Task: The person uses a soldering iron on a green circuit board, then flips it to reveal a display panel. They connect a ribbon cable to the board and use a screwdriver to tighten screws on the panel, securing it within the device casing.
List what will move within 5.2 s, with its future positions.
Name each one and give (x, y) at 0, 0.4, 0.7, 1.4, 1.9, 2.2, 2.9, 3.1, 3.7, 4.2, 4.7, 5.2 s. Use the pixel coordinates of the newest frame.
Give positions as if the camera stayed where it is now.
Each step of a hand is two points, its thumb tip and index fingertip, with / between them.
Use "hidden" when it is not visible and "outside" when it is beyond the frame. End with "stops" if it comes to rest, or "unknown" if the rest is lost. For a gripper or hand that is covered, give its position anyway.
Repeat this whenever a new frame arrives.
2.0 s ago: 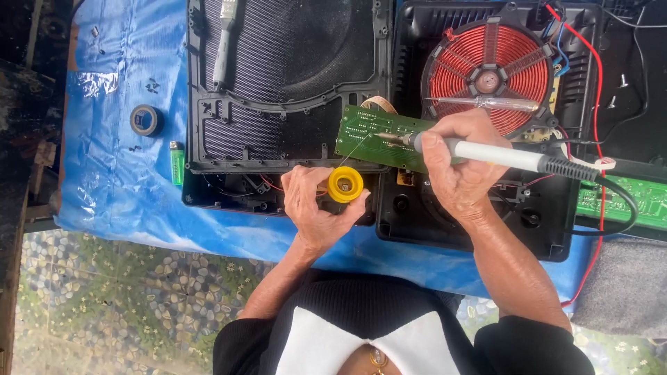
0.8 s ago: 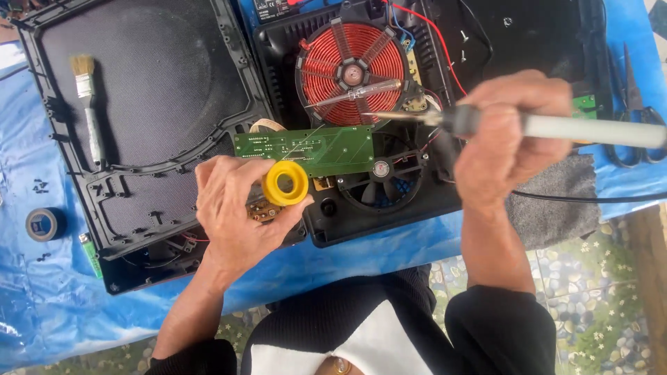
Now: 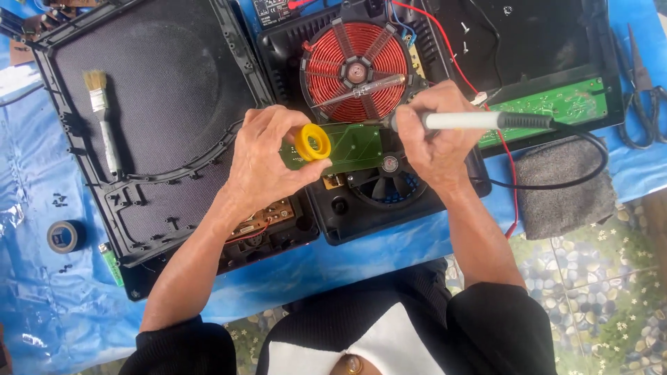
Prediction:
white-handled soldering iron: (453, 121) (454, 111) (420, 113) (398, 108) (399, 101) (401, 103) (402, 106) (395, 110) (396, 108) (398, 114) (392, 116) (391, 116)
yellow solder spool: (313, 143) (302, 145) (265, 134) (261, 142) (262, 142) (261, 143) (258, 144) (255, 144) (257, 146) (253, 145) (249, 145) (246, 144)
left hand: (323, 157)/(309, 130) (316, 161)/(299, 133) (282, 152)/(267, 123) (277, 162)/(266, 133) (279, 162)/(267, 134) (280, 163)/(269, 135) (276, 165)/(264, 136) (275, 165)/(261, 135) (276, 168)/(263, 137) (273, 166)/(259, 137) (268, 165)/(256, 137) (265, 166)/(253, 136)
right hand: (405, 98)/(414, 112) (424, 94)/(423, 103) (366, 99)/(376, 106) (347, 103)/(359, 111) (348, 99)/(358, 111) (349, 98)/(359, 110) (350, 101)/(359, 110) (342, 106)/(353, 115) (345, 103)/(355, 113) (346, 107)/(357, 117) (340, 108)/(350, 118) (340, 109)/(350, 118)

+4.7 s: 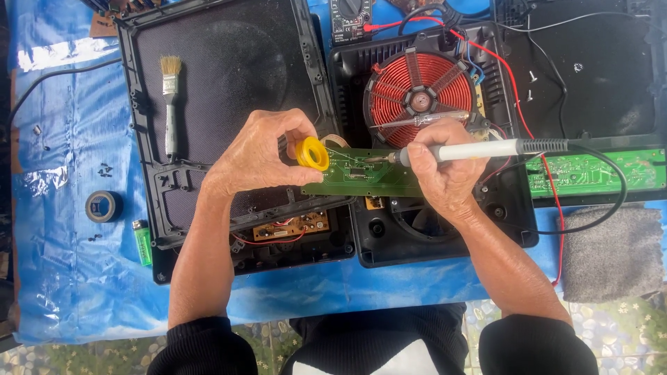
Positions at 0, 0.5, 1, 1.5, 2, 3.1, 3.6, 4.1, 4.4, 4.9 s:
white-handled soldering iron: (463, 152) (462, 152) (458, 159) (454, 161) stops
left hand: (326, 177)/(320, 148) (323, 177)/(318, 146) (319, 180)/(312, 149) (319, 184)/(314, 152) (317, 186)/(313, 154) (315, 185)/(309, 153) (316, 182)/(309, 150) (315, 180)/(309, 148) (316, 177)/(308, 146) (315, 175)/(307, 144)
right hand: (412, 135)/(416, 146) (412, 136)/(416, 146) (404, 145)/(407, 151) (402, 149)/(406, 154) (403, 151)/(406, 156) (399, 151)/(402, 157) (398, 151)/(403, 155) (402, 148)/(405, 152) (401, 147)/(405, 150) (397, 147)/(402, 148)

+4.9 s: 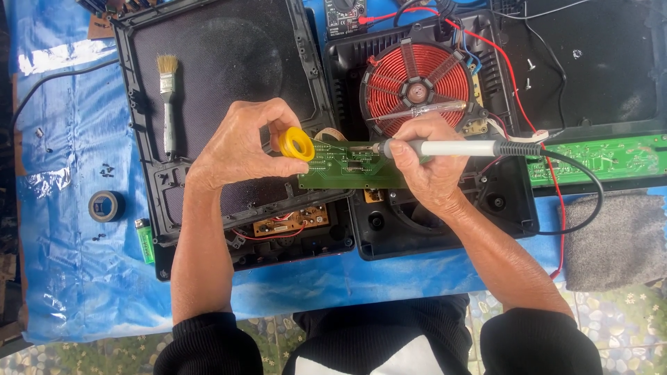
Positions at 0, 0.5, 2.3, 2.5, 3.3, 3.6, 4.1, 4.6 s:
white-handled soldering iron: (444, 148) (439, 151) hidden hidden (583, 76) stops
yellow solder spool: (296, 145) (295, 143) (106, 176) (117, 168) (130, 176) stops
green and brown display circuit board with ribbon cable: (363, 166) (363, 166) (363, 166) (363, 166) (363, 166) (363, 166) (356, 162) (352, 151)
left hand: (311, 168)/(303, 138) (309, 165)/(301, 137) (127, 176)/(95, 174) (139, 170)/(106, 167) (129, 173)/(101, 163) (320, 200)/(286, 155) (323, 189)/(306, 138) (321, 182)/(273, 115)

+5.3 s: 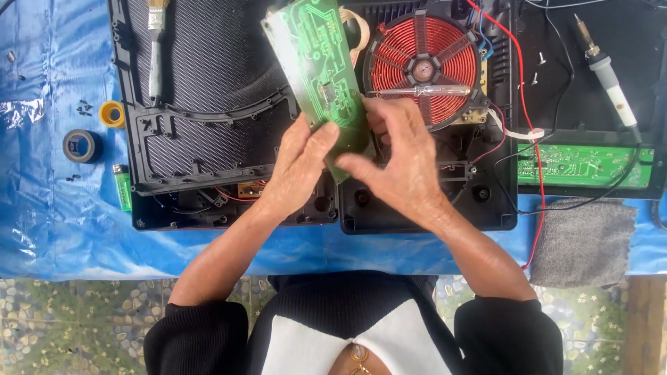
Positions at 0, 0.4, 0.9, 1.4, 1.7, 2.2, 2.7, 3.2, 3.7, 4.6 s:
green and brown display circuit board with ribbon cable: (322, 87) (336, 98) (329, 93) (322, 93) (321, 96) (320, 106) (320, 107) (327, 116) (313, 104) (323, 59)
left hand: (334, 125)/(351, 97) (329, 131)/(350, 111) (307, 121)/(335, 85) (297, 119)/(317, 81) (287, 119)/(318, 86) (274, 111)/(339, 112) (287, 129)/(333, 113) (334, 155)/(311, 80) (327, 129)/(308, 70) (335, 63)/(316, 23)
right hand: (340, 152)/(368, 101) (376, 80)/(374, 80) (376, 84)/(378, 81) (379, 86)/(376, 86) (381, 88)/(377, 82) (372, 97)/(370, 88) (373, 92)/(365, 86) (378, 81)/(370, 78) (384, 62)/(385, 58) (422, 49)/(402, 34)

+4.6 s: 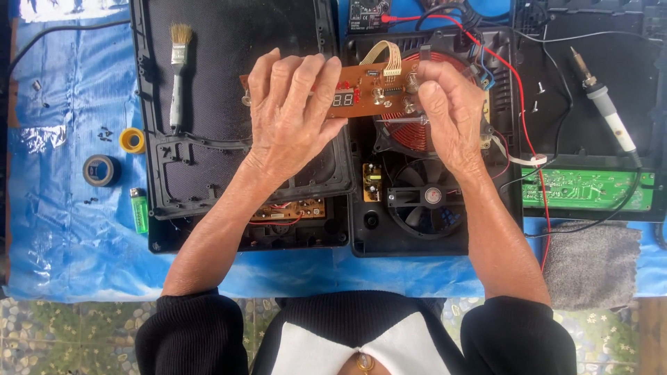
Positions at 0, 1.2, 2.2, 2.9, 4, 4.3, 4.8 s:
green and brown display circuit board with ribbon cable: (335, 92) (340, 96) (342, 95) (336, 92) (341, 88) (346, 85) (351, 89)
left hand: (346, 95)/(331, 63) (348, 114)/(336, 68) (349, 118)/(343, 73) (346, 108)/(339, 71) (258, 74)/(270, 75) (264, 80)/(274, 78) (270, 80)/(281, 77)
right hand: (429, 87)/(409, 70) (394, 116)/(415, 54) (390, 123)/(408, 69) (382, 116)/(412, 63) (390, 111)/(414, 56) (393, 99)/(423, 46) (401, 105)/(426, 45)

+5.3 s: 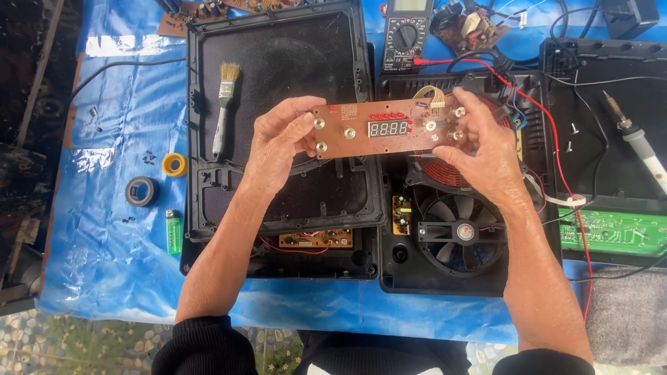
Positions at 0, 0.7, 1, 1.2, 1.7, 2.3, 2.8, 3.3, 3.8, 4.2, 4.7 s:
green and brown display circuit board with ribbon cable: (389, 127) (392, 119) (401, 117) (403, 119) (401, 134) (399, 136) (399, 136) (402, 136) (411, 140) stops
left hand: (313, 116)/(324, 101) (331, 139)/(325, 85) (333, 139)/(327, 83) (343, 145)/(333, 91) (331, 129)/(339, 131) (345, 140)/(347, 122) (357, 179)/(347, 123) (357, 172)/(354, 121) (362, 165)/(363, 123) (365, 164)/(363, 126) (367, 161)/(365, 125)
right hand: (437, 149)/(461, 91) (436, 154)/(453, 100) (444, 146)/(472, 88) (447, 143)/(476, 88) (447, 147)/(465, 91) (452, 148)/(454, 105) (457, 143)/(456, 105) (478, 137)/(461, 105) (448, 133)/(440, 132) (435, 139)/(427, 137) (435, 139)/(425, 134)

